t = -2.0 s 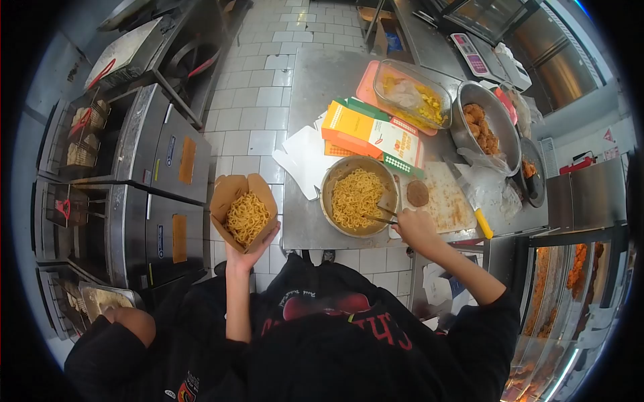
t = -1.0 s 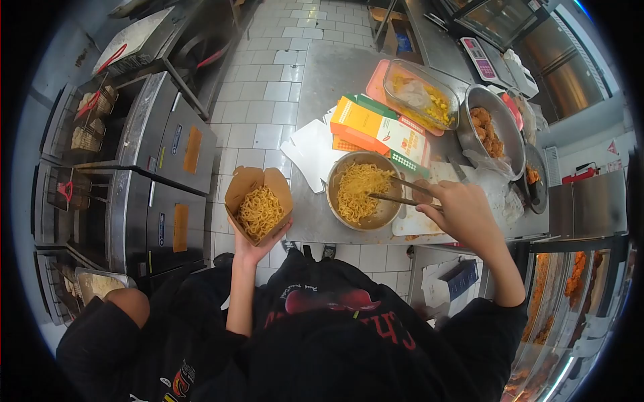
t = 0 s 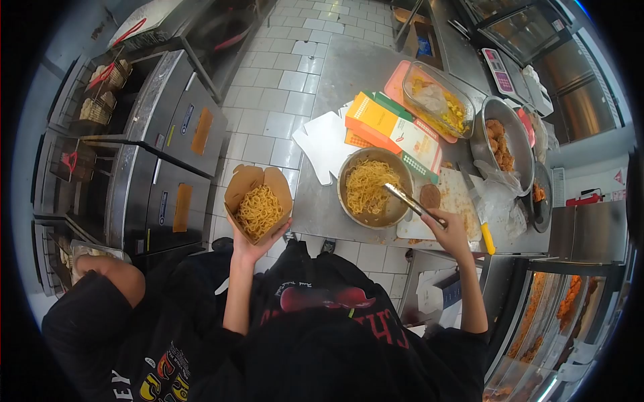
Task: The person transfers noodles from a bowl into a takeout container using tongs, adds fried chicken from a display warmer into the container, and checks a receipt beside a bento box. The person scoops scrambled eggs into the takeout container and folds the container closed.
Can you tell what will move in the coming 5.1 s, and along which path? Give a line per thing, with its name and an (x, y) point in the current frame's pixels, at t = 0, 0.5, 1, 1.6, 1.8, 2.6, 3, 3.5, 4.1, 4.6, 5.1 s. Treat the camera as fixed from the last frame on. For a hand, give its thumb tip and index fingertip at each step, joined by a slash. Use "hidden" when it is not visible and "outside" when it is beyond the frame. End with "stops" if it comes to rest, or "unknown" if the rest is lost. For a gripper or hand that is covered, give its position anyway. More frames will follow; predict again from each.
brown paper takeout container: (257, 203) (259, 205) (257, 208) (305, 175) (319, 165) (329, 155) (343, 152) (382, 177) (367, 173) (326, 165) (303, 179)
metal tongs: (414, 204) (411, 202) (394, 199) (463, 189) (502, 187) (601, 145) hidden (488, 180) (435, 173) (454, 168) (387, 188)
bunch of yellow noodles: (370, 187) (370, 187) (374, 181) (436, 163) (469, 151) (561, 101) (585, 79) (405, 139) (381, 180) stops
right hand: (424, 218)/(426, 217) (419, 215)/(434, 210) (402, 210)/(407, 209) (475, 216)/(478, 211) (513, 215)/(516, 210) (610, 199)/(601, 198) unknown

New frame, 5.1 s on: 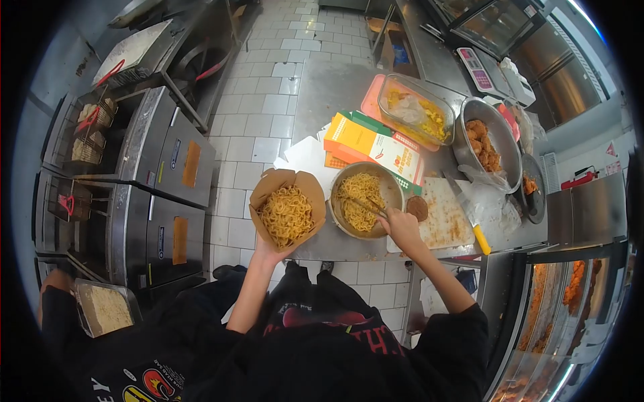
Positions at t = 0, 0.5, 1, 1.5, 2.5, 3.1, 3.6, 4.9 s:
brown paper takeout container: (287, 209) (287, 204) (306, 183) (337, 180) (354, 201) (335, 198) (316, 199) (267, 215)
metal tongs: (370, 207) (405, 219) (505, 189) (591, 119) (407, 221) (427, 239) (427, 227) (376, 213)
bunch of yellow noodles: (359, 199) (369, 198) (471, 156) (544, 72) (340, 224) stops
left hand: (273, 205)/(295, 199) (270, 199)/(299, 195) (279, 175)/(316, 173) (297, 168)/(344, 170) (311, 181)/(360, 184) (316, 185)/(351, 184) (310, 193)/(343, 194) (270, 213)/(287, 208)
right hand: (378, 220)/(390, 218) (409, 230)/(413, 228) (512, 222)/(512, 216) (599, 177)/(589, 173) (437, 248)/(446, 218) (461, 271)/(478, 241) (464, 248)/(473, 228) (383, 228)/(397, 223)

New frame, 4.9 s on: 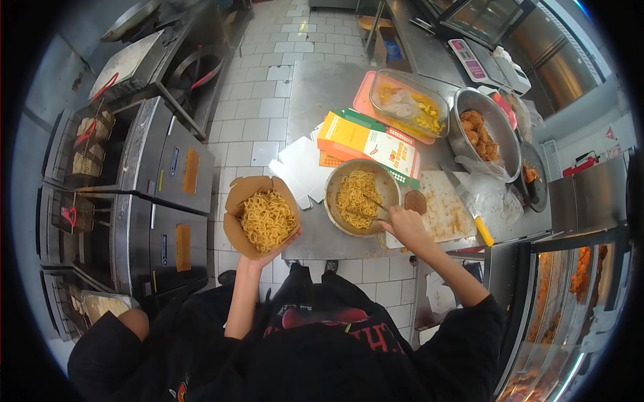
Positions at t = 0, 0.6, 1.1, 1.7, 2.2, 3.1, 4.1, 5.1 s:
brown paper takeout container: (262, 216) (264, 222) (268, 220) (262, 227) (273, 215) (330, 183) (336, 196) (345, 208)
metal tongs: (372, 209) (390, 207) (383, 217) (370, 215) (406, 202) (544, 95) (388, 204) (366, 210)
bunch of yellow noodles: (358, 197) (358, 197) (358, 197) (347, 202) (367, 191) (461, 38) (329, 225) (329, 225)
left hand: (264, 214)/(281, 208) (258, 220)/(278, 213) (263, 219)/(284, 212) (253, 226)/(276, 219) (259, 211)/(282, 203) (286, 173)/(334, 172) (318, 185)/(349, 183) (305, 190)/(351, 190)
right hand: (380, 224)/(394, 218) (398, 222)/(402, 220) (390, 229)/(405, 223) (382, 222)/(390, 228) (422, 223)/(421, 228) (569, 139)/(548, 164) (440, 225)/(460, 192) (397, 220)/(407, 196)

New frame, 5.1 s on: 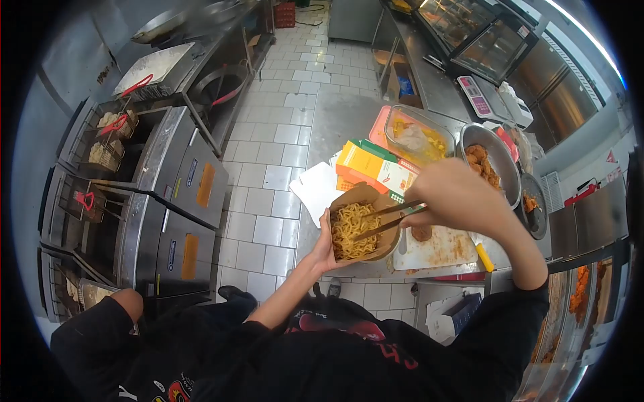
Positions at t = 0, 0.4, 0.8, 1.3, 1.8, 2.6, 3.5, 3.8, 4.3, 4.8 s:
brown paper takeout container: (362, 224) (344, 222) (346, 221) (320, 232) (323, 234) (341, 231) (288, 237) (292, 236) (305, 220) (315, 206)
metal tongs: (387, 218) (399, 217) (410, 211) (438, 219) (417, 224) (426, 229) (378, 230) (389, 230) (447, 220) (498, 187)
bunch of yellow noodles: (354, 230) (354, 230) (354, 230) (354, 230) (354, 230) (354, 230) (354, 230) (369, 213) (427, 191) (474, 177)
left hand: (328, 206)/(368, 210) (334, 206)/(360, 206) (331, 208)/(359, 216) (314, 211)/(350, 220) (336, 225)/(354, 225) (340, 215)/(360, 219) (281, 228)/(308, 227) (285, 228)/(312, 226) (297, 215)/(318, 212) (299, 201)/(329, 201)
right hand: (412, 226)/(420, 208) (432, 229)/(443, 206) (426, 201)/(446, 235) (472, 236)/(472, 220) (451, 240)/(457, 227) (444, 249)/(459, 233) (387, 238)/(392, 236) (408, 244)/(406, 250) (469, 238)/(464, 248) (524, 222)/(511, 235)

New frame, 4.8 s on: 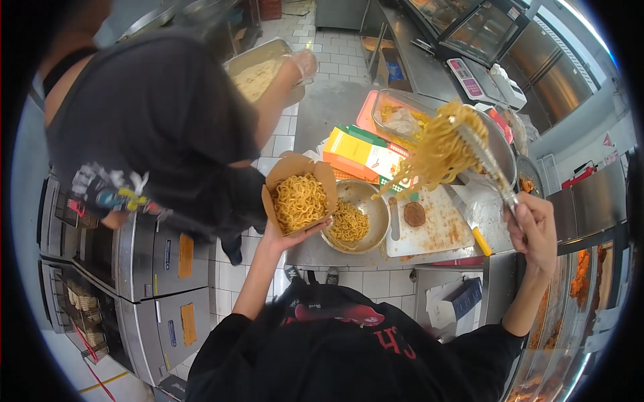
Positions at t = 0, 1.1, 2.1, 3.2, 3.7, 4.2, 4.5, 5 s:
brown paper takeout container: (300, 195) (333, 211) (334, 215) (329, 213) (316, 209) (280, 206) (265, 217) (268, 226)
metal tongs: (488, 166) (352, 232) (356, 210) (359, 202) (350, 209) (388, 191) (353, 213) (368, 213)
bunch of yellow noodles: (446, 147) (287, 223) stops
left hand: (283, 191)/(313, 189) (306, 192)/(334, 189) (296, 198)/(337, 197) (292, 196)/(334, 195) (294, 198)/(329, 198) (263, 200)/(292, 193) (254, 213)/(280, 206) (259, 224)/(282, 217)
right hand: (518, 203)/(505, 218) (375, 244)/(385, 227) (375, 222)/(398, 211) (386, 219)/(401, 204) (376, 223)/(393, 207) (418, 213)/(423, 198) (364, 226)/(377, 219) (383, 225)/(397, 222)

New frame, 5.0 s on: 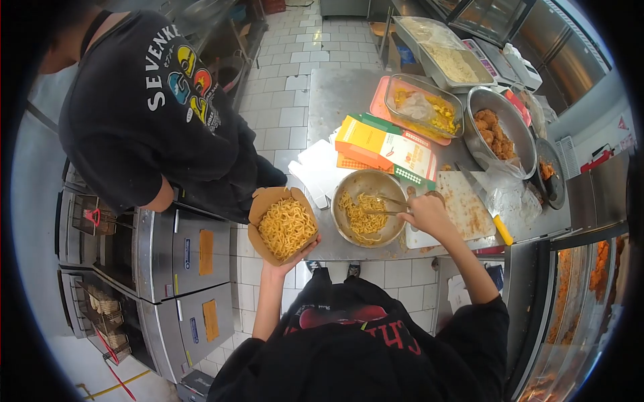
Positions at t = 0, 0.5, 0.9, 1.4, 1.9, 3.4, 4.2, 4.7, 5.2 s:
brown paper takeout container: (283, 224) (284, 223) (286, 223) (289, 226) (282, 231) (398, 296) (340, 353) (306, 379) (240, 308)
metal tongs: (385, 205) (385, 220) (387, 225) (382, 217) (380, 225) (412, 226) stops
left hand: (273, 222)/(297, 215) (273, 222)/(299, 215) (275, 223)/(301, 216) (272, 223)/(301, 216) (267, 229)/(294, 221) (393, 275)/(416, 281) unknown
right hand: (401, 218)/(416, 214) (393, 229)/(406, 224) (394, 234)/(404, 228) (387, 229)/(402, 225) (389, 236)/(404, 229) (376, 354)/(383, 342) (418, 383)/(448, 355) (350, 384)/(345, 366) (277, 340)/(270, 298)

